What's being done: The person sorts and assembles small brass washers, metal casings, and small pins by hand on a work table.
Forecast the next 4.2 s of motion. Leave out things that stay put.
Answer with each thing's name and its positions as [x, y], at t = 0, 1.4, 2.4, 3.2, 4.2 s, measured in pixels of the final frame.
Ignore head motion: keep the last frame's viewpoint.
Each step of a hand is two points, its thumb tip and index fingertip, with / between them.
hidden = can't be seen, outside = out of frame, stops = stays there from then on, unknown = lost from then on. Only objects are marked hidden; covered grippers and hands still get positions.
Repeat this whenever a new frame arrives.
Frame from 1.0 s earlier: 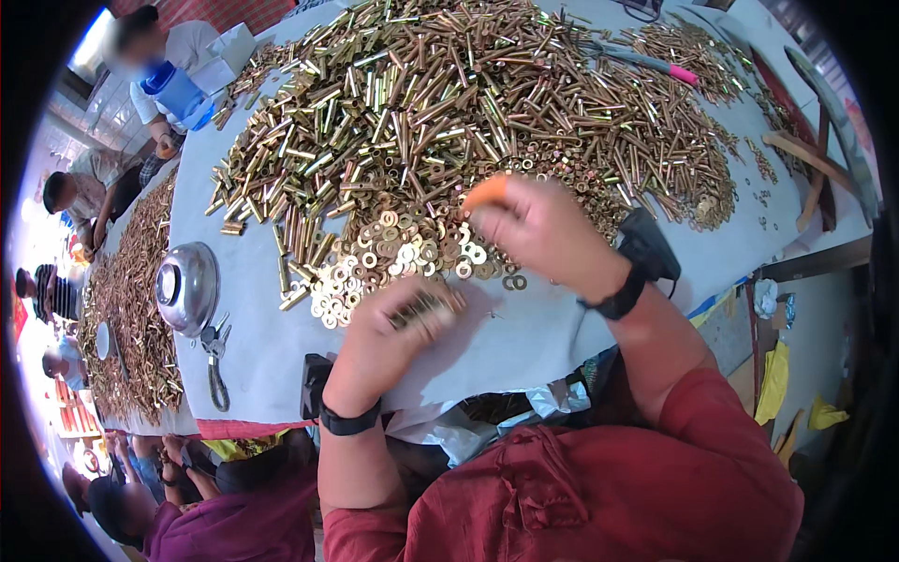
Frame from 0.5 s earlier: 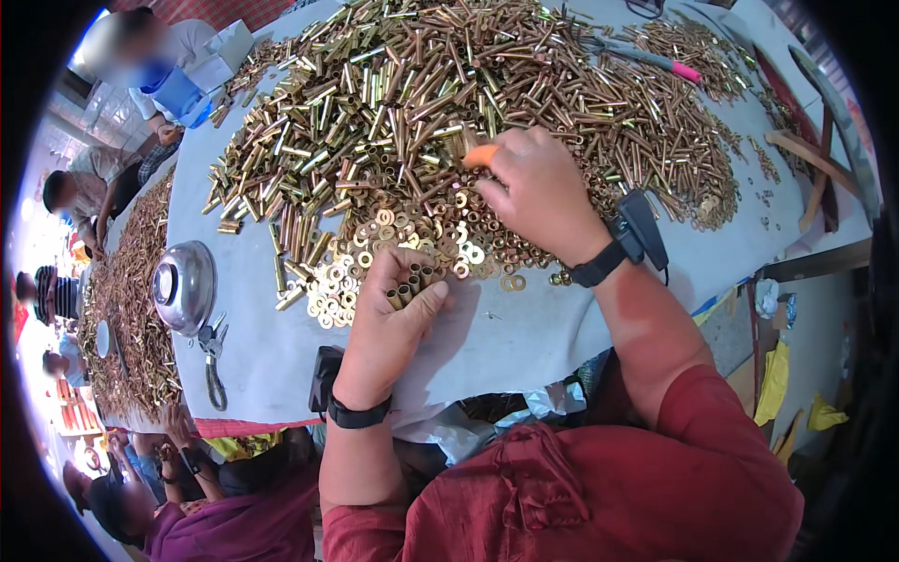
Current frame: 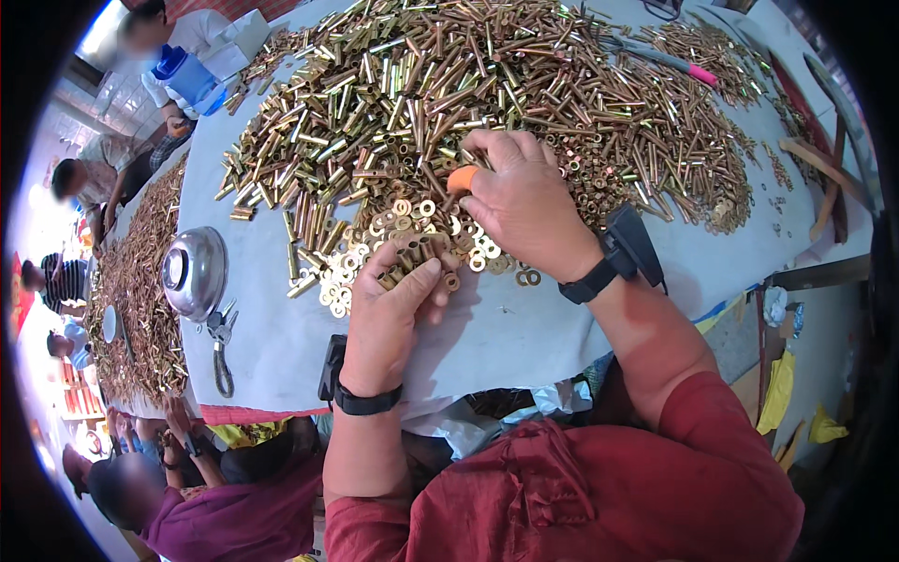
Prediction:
bunch of brass tube casings: [410, 261] [434, 264] [442, 267] [403, 267] [430, 253]
left hand: [435, 258]/[436, 245] [434, 267]/[433, 244] [429, 247]/[440, 229] [371, 239]/[391, 223] [444, 245]/[441, 228]
right hand: [476, 199]/[469, 182] [479, 258]/[482, 249] [460, 296]/[447, 233] [493, 251]/[497, 235] [477, 228]/[470, 220]

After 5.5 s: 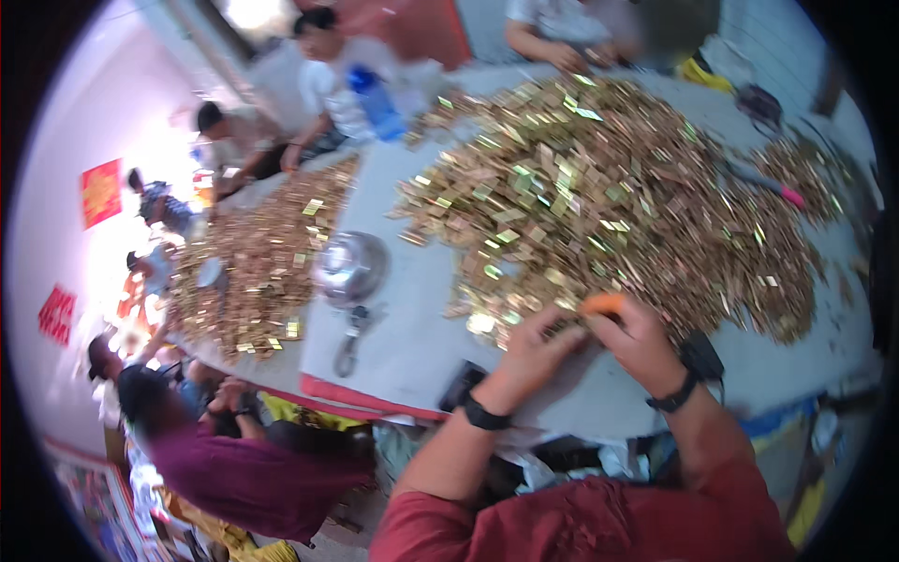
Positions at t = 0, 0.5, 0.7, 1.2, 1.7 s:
left hand: [580, 334]/[578, 325] [576, 320]/[575, 321] [577, 326]/[579, 321] [579, 320]/[579, 314] [570, 314]/[571, 305]
right hand: [594, 320]/[589, 310] [591, 317]/[587, 299] [592, 323]/[588, 306] [593, 336]/[586, 309] [616, 303]/[611, 286]

